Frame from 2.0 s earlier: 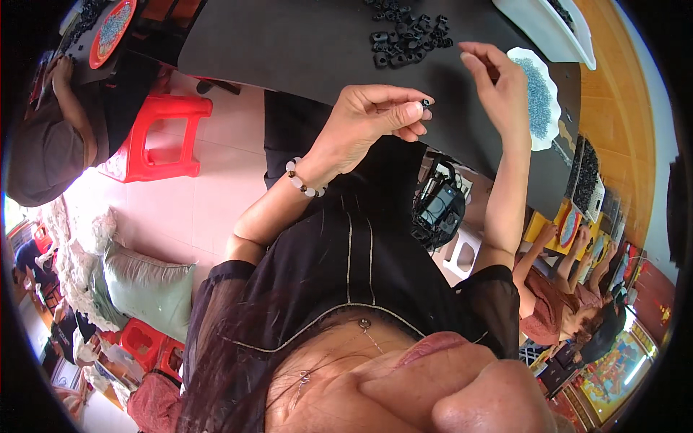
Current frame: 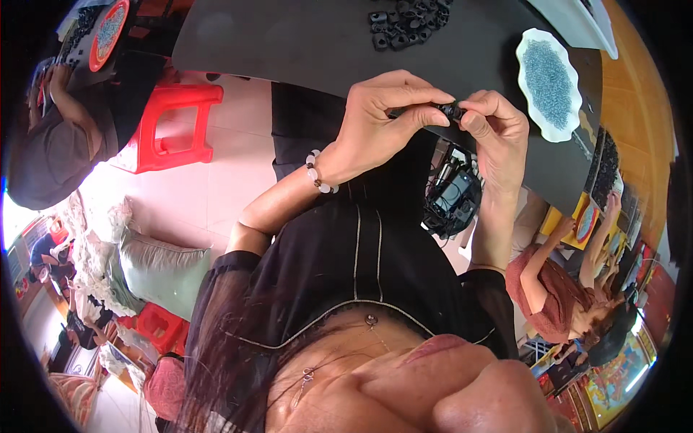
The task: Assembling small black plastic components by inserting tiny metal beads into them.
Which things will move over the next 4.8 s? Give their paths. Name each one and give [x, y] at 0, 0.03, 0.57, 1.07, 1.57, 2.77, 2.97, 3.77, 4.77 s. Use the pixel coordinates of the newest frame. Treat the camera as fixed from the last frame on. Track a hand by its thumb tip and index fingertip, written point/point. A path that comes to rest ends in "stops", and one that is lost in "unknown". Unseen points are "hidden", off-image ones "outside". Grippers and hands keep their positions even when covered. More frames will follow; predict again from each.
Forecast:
black plastic housing: [459, 113] [459, 113] [455, 116] [457, 116] [455, 114] [446, 122] [442, 112] [451, 130] [448, 108]
left hand: [437, 118]/[447, 100] [437, 118]/[447, 101] [439, 122]/[446, 106] [437, 122]/[444, 103] [435, 122]/[441, 104] [419, 120]/[441, 110] [423, 109]/[440, 100] [444, 135]/[455, 117] [440, 130]/[441, 93]
right hand: [463, 117]/[463, 109] [463, 116]/[463, 109] [457, 118]/[459, 114] [461, 119]/[463, 115] [458, 117]/[460, 112] [442, 123]/[450, 126] [442, 112]/[449, 116] [475, 130]/[426, 111] [470, 103]/[452, 98]

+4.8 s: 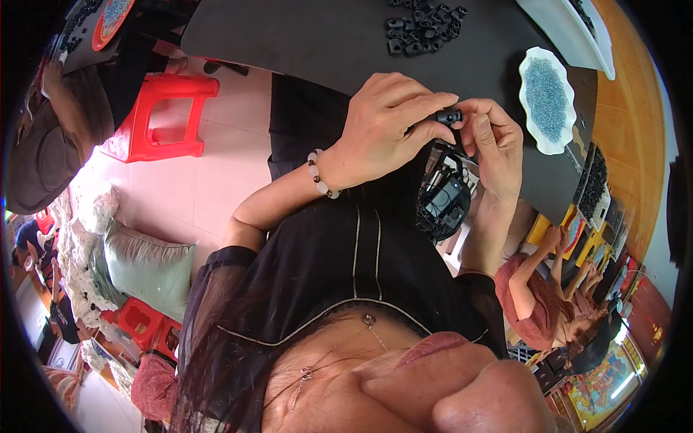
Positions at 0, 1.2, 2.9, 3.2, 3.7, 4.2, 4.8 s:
small black plastic plunger: hidden [459, 16] [463, 101] [463, 100] [458, 96] [456, 96] [463, 94]
left hand: [445, 136]/[449, 101] [435, 105]/[433, 102] [462, 109]/[465, 95] [461, 105]/[464, 92] [456, 102]/[458, 90] [452, 103]/[458, 91] [457, 95]/[462, 86]
right hand: [476, 112]/[457, 106] [465, 22]/[456, 6] [547, 121]/[548, 111] [547, 118]/[547, 111] [543, 111]/[544, 106] [545, 129]/[545, 124] [572, 123]/[564, 116]

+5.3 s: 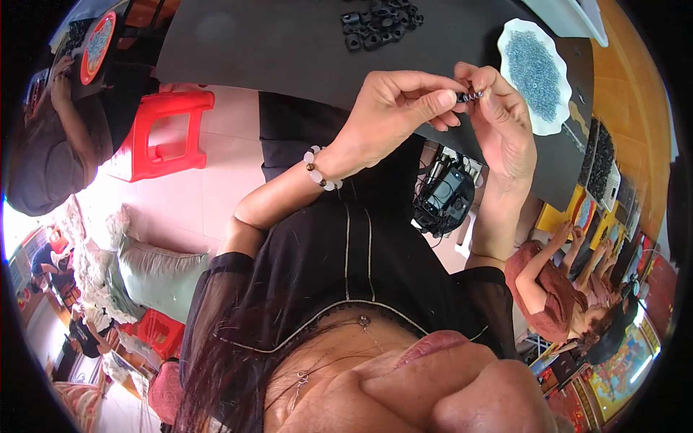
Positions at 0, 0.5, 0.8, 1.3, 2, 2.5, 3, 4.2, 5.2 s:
small black plastic plunger: [460, 97] [444, 94] [421, 83] [397, 77] [398, 78] [397, 81] [400, 81] [417, 98] [414, 102]
tiny metal spring: [473, 95] [447, 94] [424, 81] [400, 77] [401, 77] [400, 79] [402, 80] hidden hidden
black plastic housing: hidden hidden outside outside [433, 16] [429, 16] [440, 23] [430, 96] [425, 103]
left hand: [451, 97]/[462, 89] [432, 93]/[446, 87] [412, 85]/[425, 73] [384, 79]/[401, 69] [390, 81]/[403, 69] [386, 83]/[403, 73] [389, 85]/[403, 73] [412, 108]/[417, 86] [408, 109]/[413, 93]
right hand: [492, 91]/[476, 86] [460, 87]/[453, 74] [460, 9]/[453, 4] outside [447, 9]/outside [447, 14]/[441, 7] [448, 23]/[445, 12] [439, 95]/[433, 87] [429, 104]/[429, 101]

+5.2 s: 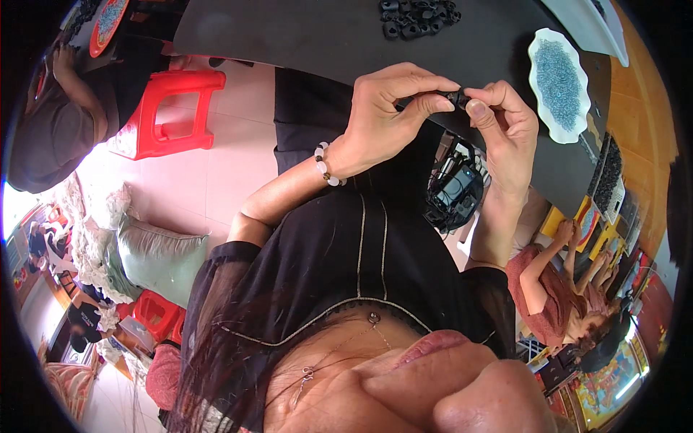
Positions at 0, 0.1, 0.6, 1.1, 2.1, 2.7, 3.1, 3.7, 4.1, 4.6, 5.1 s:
black plastic housing: [462, 100] [460, 102] [461, 109] [459, 103] [472, 120] [469, 94] [464, 89] hidden hidden hidden hidden
small black plastic plunger: hidden hidden hidden hidden hidden hidden hidden hidden [434, 9] [452, 14] [454, 64]
left hand: [445, 103]/[453, 88] [443, 103]/[451, 89] [443, 106]/[456, 96] [441, 98]/[457, 90] [461, 121]/[477, 103] [455, 108]/[463, 80] [456, 101]/[458, 77] [441, 85]/[434, 88] [442, 77]/[439, 77] [437, 64]/[443, 51] [450, 70]/[457, 48]
right hand: [467, 101]/[467, 98] [465, 102]/[465, 102] [463, 106]/[465, 110] [462, 102]/[467, 109] [501, 114]/[449, 96] [530, 99]/[481, 86] [479, 78]/[474, 78] [469, 8]/outside [447, 15]/[439, 2] [464, 18]/[458, 10] [472, 66]/[459, 57]

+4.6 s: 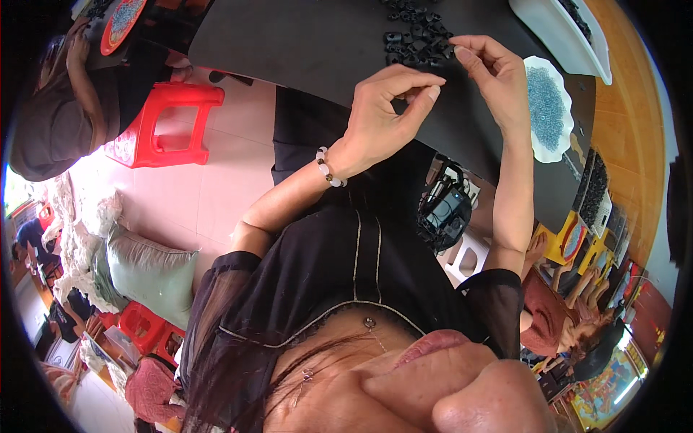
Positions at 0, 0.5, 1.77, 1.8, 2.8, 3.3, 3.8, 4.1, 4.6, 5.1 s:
small black plastic plunger: [449, 48] [449, 94] [454, 100] [456, 101] [426, 91] [436, 94] [470, 107] [466, 103] [450, 108] [444, 101]
tiny metal spring: hidden hidden hidden hidden hidden hidden [492, 105] [480, 101] [463, 100] [446, 100]
left hand: [435, 94]/[440, 82] [446, 100]/[453, 80] [455, 108]/[458, 95] [456, 108]/[460, 96] [429, 96]/[430, 82] [439, 98]/[443, 88] [463, 109]/[470, 98] [457, 106]/[466, 94] [440, 107]/[451, 100] [432, 104]/[446, 95]
right hand: [460, 51]/[454, 44] [465, 96]/[454, 88] [561, 115]/[559, 110] [562, 117]/[561, 112] [551, 111]/[550, 107] [561, 107]/[558, 111] [506, 105]/[495, 94] [492, 101]/[482, 89] [463, 108]/[462, 96] [474, 72]/[478, 63]

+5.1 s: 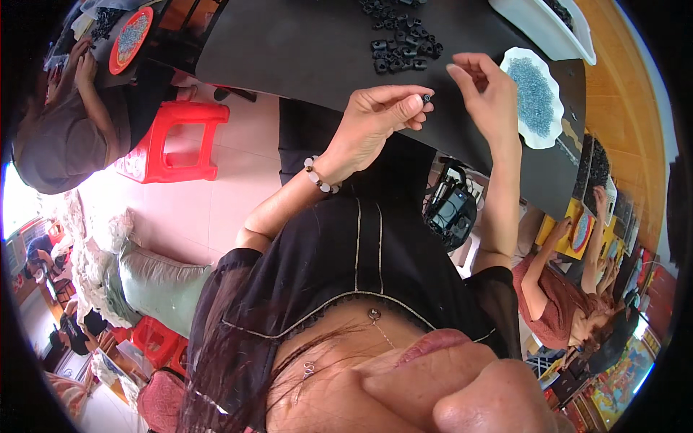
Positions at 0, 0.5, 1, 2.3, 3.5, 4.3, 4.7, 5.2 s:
small black plastic plunger: [427, 99] [415, 97] [433, 116] [436, 126] hidden hidden hidden hidden
black plastic housing: hidden [451, 59] [448, 118] [446, 127] hidden hidden hidden hidden
left hand: [414, 102]/[428, 93] [405, 100]/[417, 90] [431, 124]/[435, 106] [431, 130]/[437, 115] [416, 115]/[420, 112] [435, 117]/[439, 92] [438, 108]/[440, 102] [441, 109]/[444, 101]
right hand: [454, 69]/[458, 61] [455, 61]/[449, 57] [456, 120]/[450, 113] [461, 119]/[438, 108] [467, 36]/[468, 27] [446, 108]/[444, 83] [529, 104]/[532, 93] [529, 108]/[531, 104]

